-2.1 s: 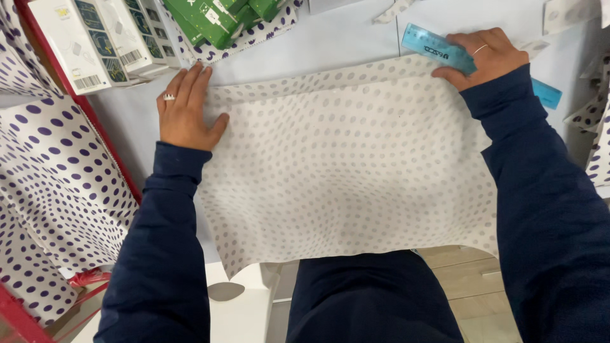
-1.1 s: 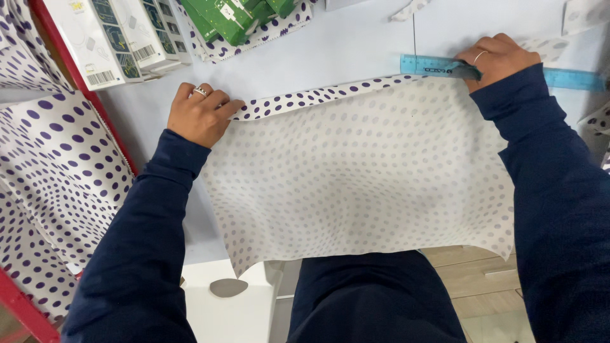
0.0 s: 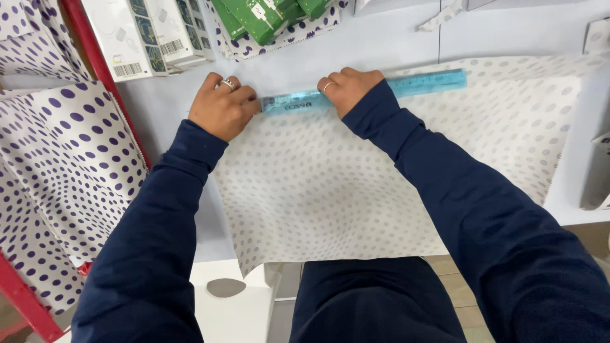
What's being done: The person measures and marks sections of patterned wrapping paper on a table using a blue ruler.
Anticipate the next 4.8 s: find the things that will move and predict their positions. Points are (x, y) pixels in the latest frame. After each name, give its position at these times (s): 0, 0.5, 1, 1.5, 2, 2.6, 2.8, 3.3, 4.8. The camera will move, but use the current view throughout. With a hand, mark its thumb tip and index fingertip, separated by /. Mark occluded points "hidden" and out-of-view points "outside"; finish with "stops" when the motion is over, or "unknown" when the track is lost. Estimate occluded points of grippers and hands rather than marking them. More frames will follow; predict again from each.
white wrapping paper sheet with purple dots: (391, 167) (390, 174) (384, 172) (396, 184) (378, 187) stops
translucent blue ruler: (364, 92) (355, 122) (364, 124) (427, 132) (487, 140) (479, 143) (492, 145) (498, 147) (467, 154)
left hand: (254, 104)/(253, 106) (257, 111)/(267, 102) (218, 108)/(229, 97) (216, 127)/(201, 92) (293, 173)/(287, 135) (334, 151)/(345, 96) (334, 150)/(346, 91) (344, 154)/(371, 114) (343, 146)/(389, 96)
right hand: (335, 93)/(329, 88) (311, 112)/(296, 105) (314, 104)/(303, 95) (385, 106)/(370, 92) (449, 114)/(431, 103) (447, 117)/(433, 104) (463, 122)/(446, 110) (458, 124)/(452, 117) (437, 118)/(435, 105)

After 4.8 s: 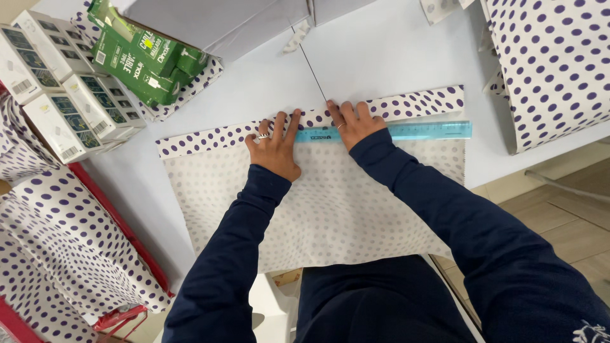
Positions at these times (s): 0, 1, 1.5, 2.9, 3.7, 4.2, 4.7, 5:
white wrapping paper sheet with purple dots: (322, 189) (308, 189) (282, 210) (337, 243) (357, 319) (296, 157) (276, 154) (274, 161)
translucent blue ruler: (381, 132) (472, 145) (430, 213) outside outside (429, 223) (488, 224) (487, 208)
left hand: (283, 164)/(297, 110) (274, 164)/(292, 118) (313, 200)/(298, 174) (408, 312)/(399, 307) outside (258, 273)/(259, 262) (302, 259)/(286, 237) (387, 240)/(373, 216)
right hand: (342, 112)/(331, 103) (455, 131)/(471, 98) (421, 216)/(421, 204) outside outside (407, 214)/(406, 209) (480, 201)/(477, 203) (480, 211)/(476, 196)

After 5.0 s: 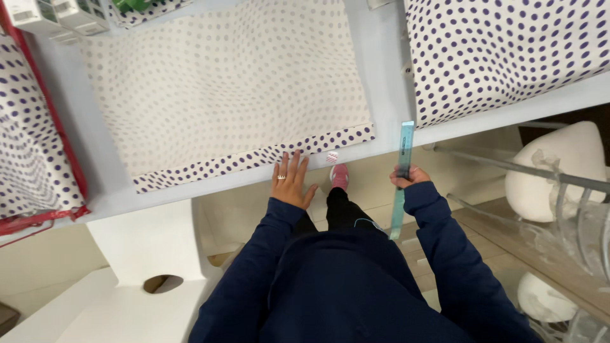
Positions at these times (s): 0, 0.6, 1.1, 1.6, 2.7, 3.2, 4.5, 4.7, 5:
white wrapping paper sheet with purple dots: (227, 91) (239, 84) (243, 97) (243, 97) (239, 111) (237, 112) (239, 114) (238, 113) (234, 116)
translucent blue ruler: (401, 179) (406, 156) (413, 151) (351, 166) (309, 143) (309, 144) (338, 138) (293, 148) (266, 152)
left hand: (314, 184)/(304, 157) (346, 173)/(340, 147) (348, 172)/(345, 148) (325, 167)/(317, 146) (290, 160)/(282, 154) (291, 160)/(283, 156) (252, 170)/(242, 165) stops
right hand: (395, 181)/(395, 168) (401, 153)/(399, 151) (408, 149)/(405, 151) (350, 164)/(347, 152) (302, 156)/(310, 138) (301, 158)/(309, 138) (327, 156)/(330, 133) (287, 167)/(288, 142) (258, 170)/(262, 143)

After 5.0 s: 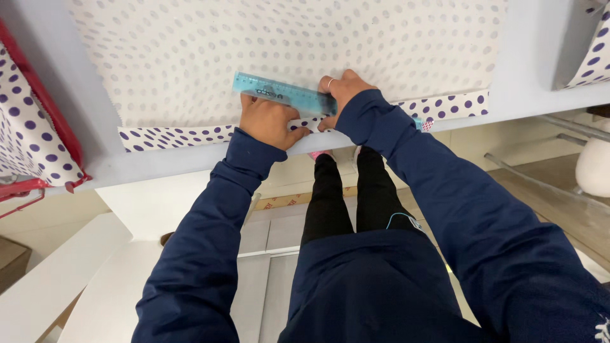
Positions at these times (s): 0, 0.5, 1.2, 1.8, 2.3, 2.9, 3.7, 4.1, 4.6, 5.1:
translucent blue ruler: (327, 105) (343, 101) (340, 93) (329, 101) (305, 109) (303, 107) (301, 107) (277, 109) (262, 109) (262, 109)
left hand: (304, 129)/(296, 121) (304, 128)/(294, 120) (303, 131)/(277, 124) (248, 132)/(235, 127) (246, 128)/(234, 127) (274, 132)/(257, 134) (281, 132)/(251, 132) (233, 141)/(224, 131) (232, 134)/(216, 137) (228, 134)/(213, 141)
right hand: (315, 129)/(321, 90) (338, 125)/(338, 92) (329, 129)/(339, 83) (319, 128)/(326, 89) (303, 135)/(297, 99) (297, 137)/(296, 96) (297, 137)/(297, 96) (285, 133)/(277, 100) (256, 136)/(258, 94) (254, 139)/(258, 97)

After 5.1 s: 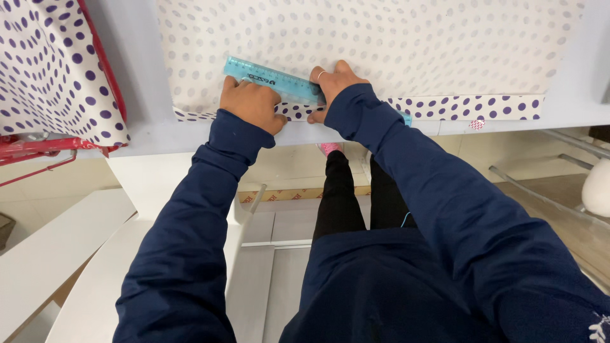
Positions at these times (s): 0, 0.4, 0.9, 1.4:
left hand: (280, 114)/(264, 120) (289, 116)/(258, 112) (211, 114)/(183, 109) (298, 154)/(283, 115)

